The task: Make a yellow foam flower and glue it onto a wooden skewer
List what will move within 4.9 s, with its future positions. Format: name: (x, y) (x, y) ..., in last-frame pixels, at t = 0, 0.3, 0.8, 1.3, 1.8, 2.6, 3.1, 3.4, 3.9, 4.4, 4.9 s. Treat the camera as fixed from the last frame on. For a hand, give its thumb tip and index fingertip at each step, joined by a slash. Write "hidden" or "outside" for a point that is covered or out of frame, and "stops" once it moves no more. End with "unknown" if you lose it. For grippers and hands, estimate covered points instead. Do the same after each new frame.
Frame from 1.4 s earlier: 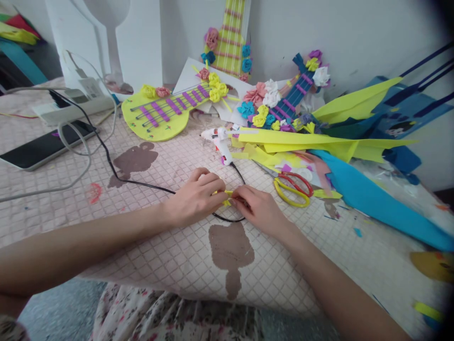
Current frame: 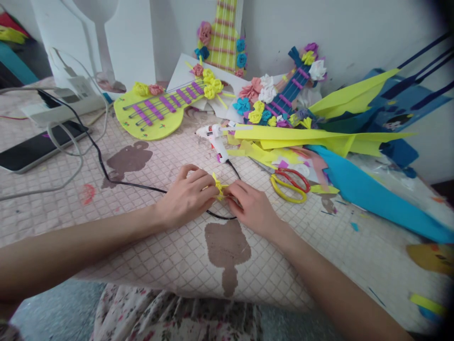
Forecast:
wooden skewer: hidden (231, 195) (233, 196) (232, 194) (233, 194) (239, 199) stops
left hand: (214, 195)/(215, 196) (214, 193)/(220, 192) (216, 195)/(224, 191) (216, 193)/(225, 192) (213, 190)/(212, 196) (212, 194)/(212, 198) (211, 194)/(211, 198) (213, 195)/(212, 198) (211, 195)/(211, 199) stops
right hand: (229, 199)/(226, 199) (228, 198)/(226, 194) (226, 197)/(224, 189) (228, 197)/(225, 187) (230, 198)/(226, 192) (221, 199)/(222, 195) (222, 198)/(222, 195) (222, 198)/(222, 195) (221, 199)/(221, 196) stops

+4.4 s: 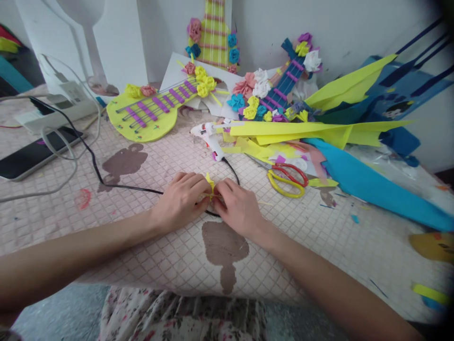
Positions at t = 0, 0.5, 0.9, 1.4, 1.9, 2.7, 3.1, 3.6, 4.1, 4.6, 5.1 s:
wooden skewer: (238, 200) (237, 199) (236, 199) (236, 200) hidden hidden hidden hidden hidden (229, 194) (227, 194)
right hand: (216, 198)/(217, 197) (213, 198)/(215, 198) (213, 199)/(213, 198) (214, 200)/(214, 201) (213, 201)/(215, 201) (213, 201)/(214, 201) (213, 201)/(213, 199) (212, 199)/(210, 202) (212, 198)/(208, 200) (213, 199)/(211, 203) (213, 199)/(211, 204)

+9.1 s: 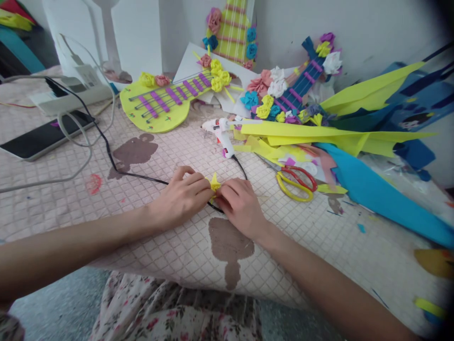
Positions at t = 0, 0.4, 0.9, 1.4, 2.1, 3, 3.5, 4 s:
right hand: (218, 197)/(218, 199) (217, 197)/(217, 200) (218, 196)/(218, 199) (219, 195)/(219, 198) (212, 206)/(214, 209) (218, 198)/(220, 201) stops

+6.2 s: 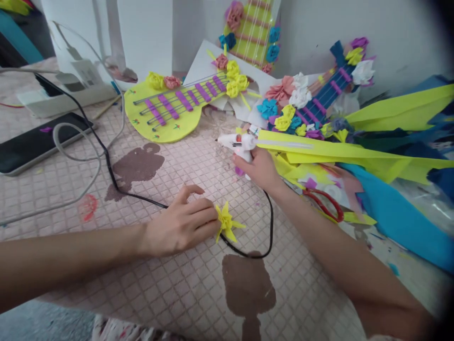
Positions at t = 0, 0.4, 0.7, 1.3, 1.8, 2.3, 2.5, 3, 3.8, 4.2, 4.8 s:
white hot glue gun: (240, 144) (303, 202) (297, 235) (286, 236) (286, 237) (288, 239) (286, 239) (286, 240) (291, 235) (292, 235) (294, 218)
left hand: (214, 224)/(218, 228) (218, 224)/(221, 227) (218, 225)/(220, 230) (218, 228)/(222, 233) (221, 229)/(222, 235) (222, 228)/(225, 232) (223, 227)/(225, 233) (223, 225)/(226, 233) (227, 225)/(229, 229) (227, 225)/(226, 229) (227, 227)/(234, 213)
right hand: (235, 157)/(239, 158) (285, 217)/(284, 221) (287, 252)/(288, 248) (276, 249)/(291, 254) (277, 250)/(291, 255) (275, 252)/(295, 258) (275, 252)/(294, 257) (277, 254)/(295, 257) (283, 247)/(287, 246) (284, 248)/(288, 245) (283, 231)/(279, 229)

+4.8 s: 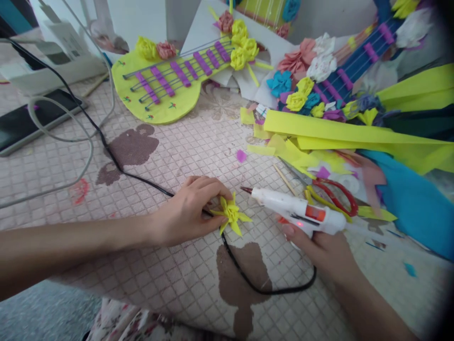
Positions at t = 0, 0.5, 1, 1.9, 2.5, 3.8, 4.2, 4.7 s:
white hot glue gun: (299, 211) (272, 162) (253, 139) (255, 144) stops
right hand: (284, 224)/(280, 221) (260, 172)/(259, 165) (249, 159)/(255, 145) (249, 237)/(233, 231) stops

